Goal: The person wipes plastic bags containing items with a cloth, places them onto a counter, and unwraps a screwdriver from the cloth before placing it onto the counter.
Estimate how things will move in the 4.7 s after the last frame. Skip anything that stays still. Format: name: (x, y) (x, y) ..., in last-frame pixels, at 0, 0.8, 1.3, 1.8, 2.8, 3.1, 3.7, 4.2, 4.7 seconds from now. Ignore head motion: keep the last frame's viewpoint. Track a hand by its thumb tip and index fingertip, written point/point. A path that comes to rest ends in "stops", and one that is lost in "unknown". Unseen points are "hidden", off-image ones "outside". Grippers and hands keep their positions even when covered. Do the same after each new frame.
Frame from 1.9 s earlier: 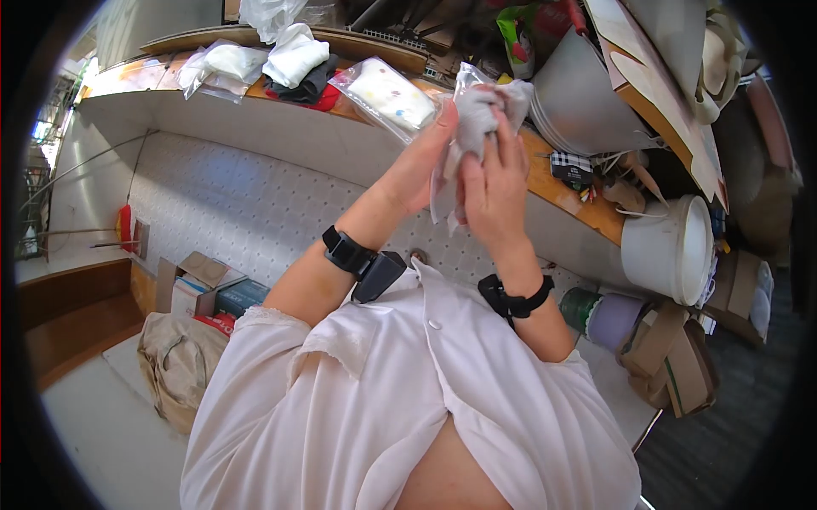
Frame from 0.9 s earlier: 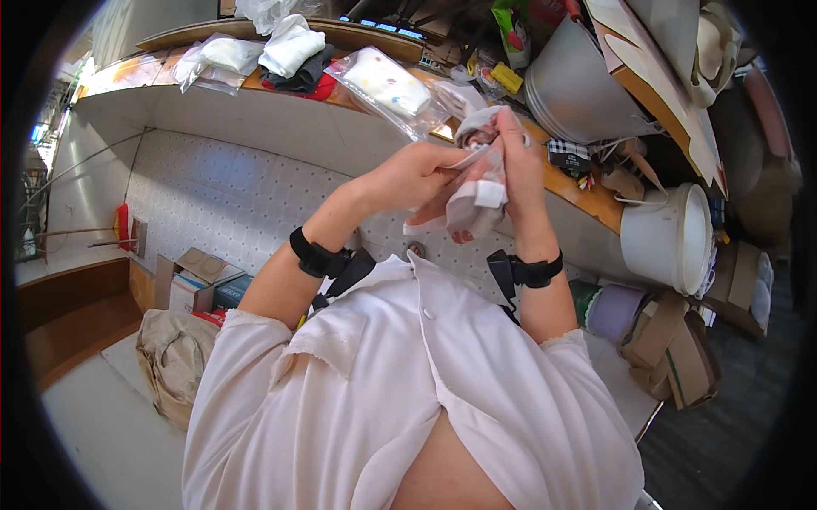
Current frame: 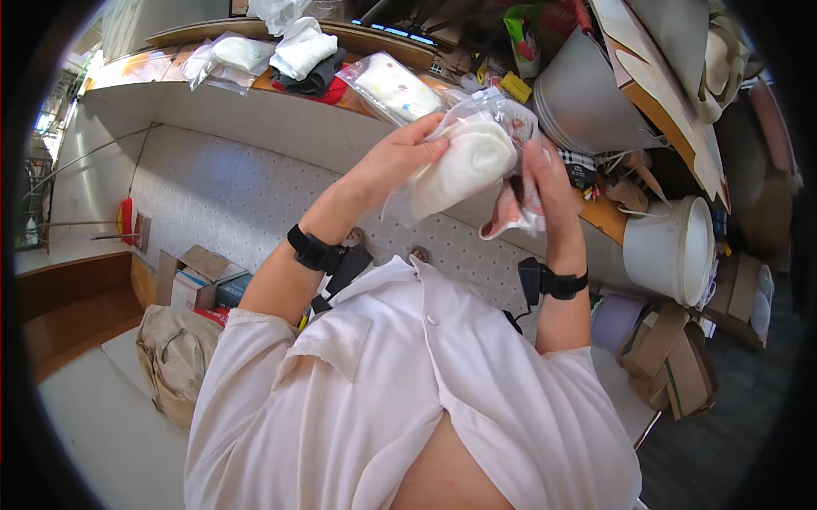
gray and pink patterned cloth: (517, 185) (441, 113) (441, 95) (516, 116) (515, 107) (505, 115) (521, 77) (527, 90) (475, 76)
clear bag of white socks: (462, 163) (510, 98) (491, 89) (445, 100) (489, 107) (482, 83) (486, 64) (490, 74) (435, 98)
left hand: (452, 141)/(462, 123) (439, 98)/(474, 96) (418, 88)/(446, 79) (431, 65)/(442, 36) (493, 113)/(498, 72) (490, 88)/(484, 39) (525, 212)/(520, 196) (493, 179)/(491, 168) (441, 80)/(446, 65)
right hand: (527, 139)/(509, 137) (450, 153)/(445, 125) (440, 124)/(446, 101) (550, 78)/(522, 64) (542, 56)/(520, 58) (523, 39)/(516, 39) (539, 20)/(554, 19) (556, 31)/(557, 31) (460, 56)/(466, 48)

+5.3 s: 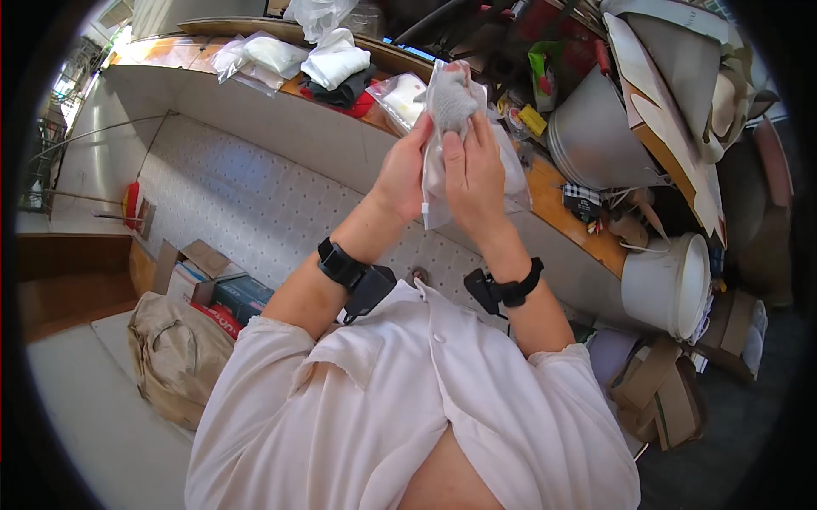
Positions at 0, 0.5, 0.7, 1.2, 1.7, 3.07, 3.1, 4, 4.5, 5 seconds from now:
gray and pink patterned cloth: (452, 105) (506, 105) (503, 147) (544, 147) (463, 212) (490, 139) (475, 132) (454, 143) (422, 130) (340, 174)
clear bag of white socks: (437, 147) (440, 150) (437, 165) (446, 167) (410, 139) (425, 147) (426, 145) (429, 193) (412, 169) (245, 112)
left hand: (427, 114)/(460, 109) (412, 122)/(449, 122) (415, 122)/(465, 130) (447, 169)/(449, 123) (376, 101)/(415, 95) (401, 114)/(427, 105) (411, 119)/(428, 107) (442, 127)/(466, 123) (402, 113)/(437, 108) (225, 111)/(252, 89)
right hand: (451, 137)/(457, 117) (516, 105)/(509, 97) (518, 121)/(495, 118) (563, 131)/(561, 117) (470, 207)/(474, 189) (499, 144)/(486, 141) (484, 146)/(477, 139) (444, 183)/(446, 150) (424, 159)/(434, 148) (350, 171)/(345, 167)

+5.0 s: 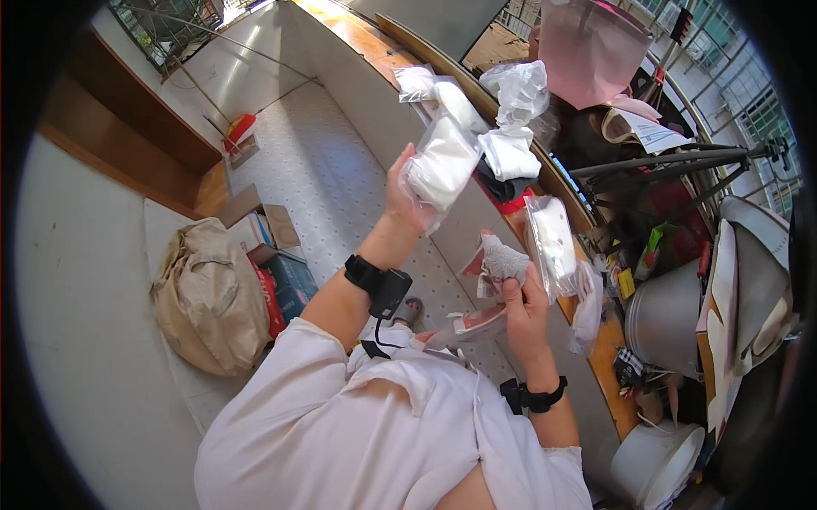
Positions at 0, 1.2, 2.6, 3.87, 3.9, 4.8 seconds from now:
gray and pink patterned cloth: (495, 274) (496, 255) (593, 416) (547, 401) (552, 398) (567, 465)
clear bag of white socks: (440, 166) (388, 58) hidden hidden hidden hidden
clear bag of pale pink socks: (586, 303) (586, 303) (589, 398) (483, 405) (489, 408) (522, 451)
left hand: (419, 147)/(451, 145) (408, 86)/(401, 70) (555, 421)/(560, 410) (534, 388)/(541, 393) (535, 390)/(542, 395) (557, 454)/(557, 462)
right hand: (507, 279)/(500, 270) (512, 253)/(504, 253) (613, 408)/(606, 393) (538, 411)/(536, 404) (543, 408)/(541, 402) (559, 475)/(562, 466)

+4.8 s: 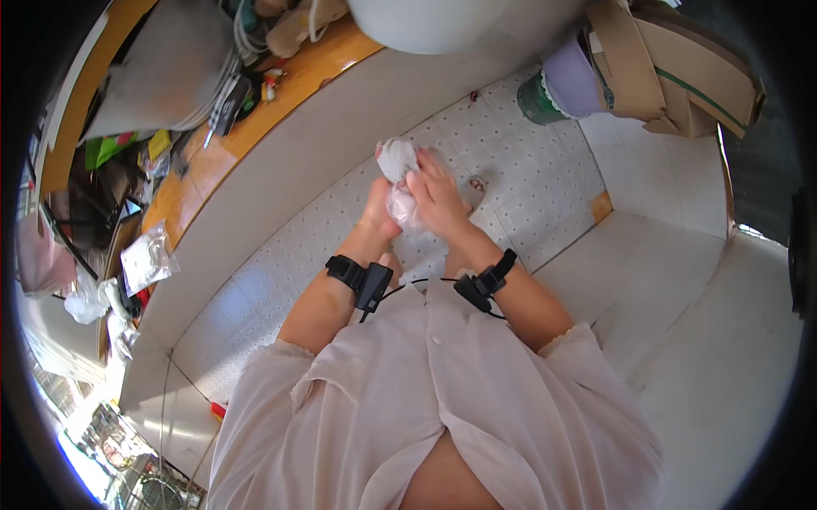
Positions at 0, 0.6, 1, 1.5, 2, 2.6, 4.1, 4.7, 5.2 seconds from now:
gray and pink patterned cloth: (398, 158) (555, 133) (541, 139) (552, 158) (556, 160) (588, 110) (215, 295) (212, 342) (247, 397)
clear bag of pale pink socks: (403, 204) (558, 136) (542, 132) (543, 145) (547, 147) (589, 99) (267, 333) (270, 375) (274, 404)
small orange and black screwdriver: (474, 96) (474, 96) (474, 96) (474, 96) (476, 99) (560, 102) hidden (247, 353) (251, 379)
left hand: (395, 163)/(413, 159) (534, 122)/(542, 129) (539, 117)/(538, 130) (486, 105)/(483, 103) (482, 102)/(481, 102) (568, 99)/(570, 104) (241, 328)/(233, 301) (251, 371)/(237, 354) (247, 387)/(232, 377)
right hand: (410, 177)/(406, 162) (552, 128)/(542, 125) (536, 138)/(539, 137) (549, 162)/(550, 159) (552, 162)/(553, 163) (580, 113)/(581, 109) (223, 313)/(217, 283) (218, 347)/(217, 331) (269, 411)/(257, 394)

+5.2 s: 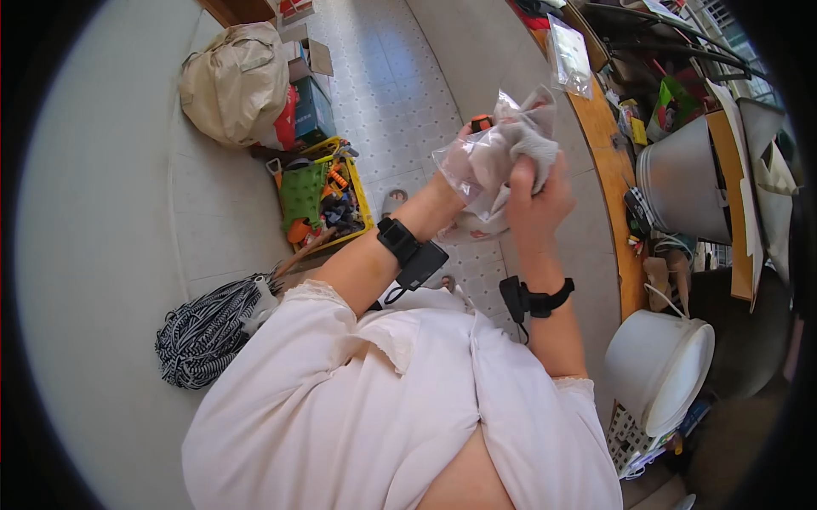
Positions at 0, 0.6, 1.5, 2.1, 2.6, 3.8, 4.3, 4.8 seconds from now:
gray and pink patterned cloth: (529, 153) (414, 50) (445, 74) (427, 41) (453, 46) (586, 125) (630, 190) (614, 261)
clear bag of pale pink socks: (488, 159) (438, 60) (428, 50) (428, 54) (435, 40) (508, 67) (531, 72) (510, 85)
small orange and black screwdriver: (480, 124) (414, 56) (376, 33) (394, 29) (410, 25) (494, 40) (518, 44) (498, 57)
left hand: (494, 128)/(513, 121) (420, 60)/(432, 60) (389, 30)/(399, 39) (415, 38)/(437, 47) (427, 26)/(435, 27) (508, 48)/(518, 56) (533, 54)/(544, 63) (509, 63)/(520, 74)
right hand: (500, 160)/(518, 160) (396, 62)/(413, 65) (465, 30)/(460, 43) (404, 56)/(421, 46) (452, 10)/(464, 22) (606, 117)/(613, 121) (626, 190)/(633, 193) (621, 268)/(626, 274)

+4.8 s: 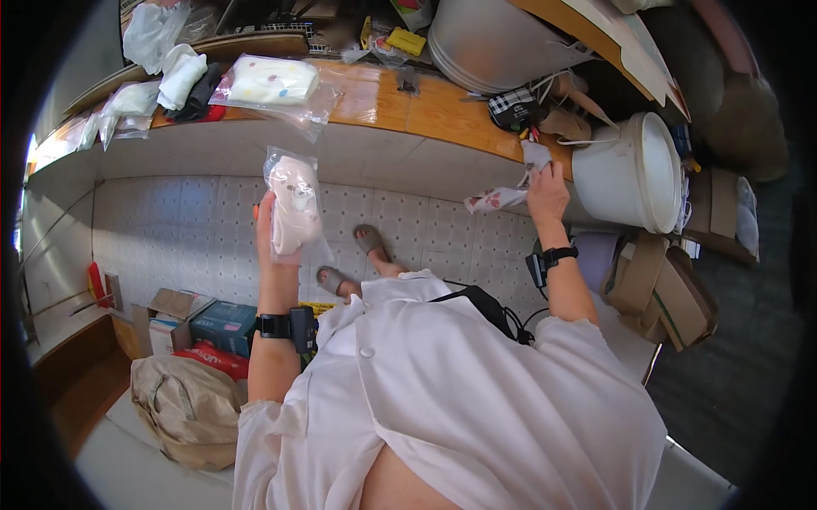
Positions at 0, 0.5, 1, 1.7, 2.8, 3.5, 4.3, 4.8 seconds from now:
gray and pink patterned cloth: (523, 172) (509, 147) (544, 146) (522, 167) (456, 97) (351, 86) (401, 138) (289, 194)
clear bag of pale pink socks: (294, 204) (315, 208) (324, 211) (306, 229) (291, 253) (287, 250) (304, 237) (289, 265)
small orange and black screwdriver: (257, 212) (276, 208) (285, 210) (271, 230) hidden hidden hidden (252, 270)
left hand: (265, 196)/(282, 180) (288, 193)/(305, 180) (299, 197)/(315, 185) (281, 217)/(298, 204) (266, 242)/(283, 229) (260, 241)/(278, 228) (276, 222)/(295, 209) (262, 261)/(270, 241)
right hand: (535, 171)/(542, 169) (516, 138)/(524, 138) (546, 137)/(551, 138) (528, 162)/(535, 161) (473, 44)/(482, 31) (359, 124)/(350, 104) (414, 157)/(409, 144) (281, 192)/(281, 187)

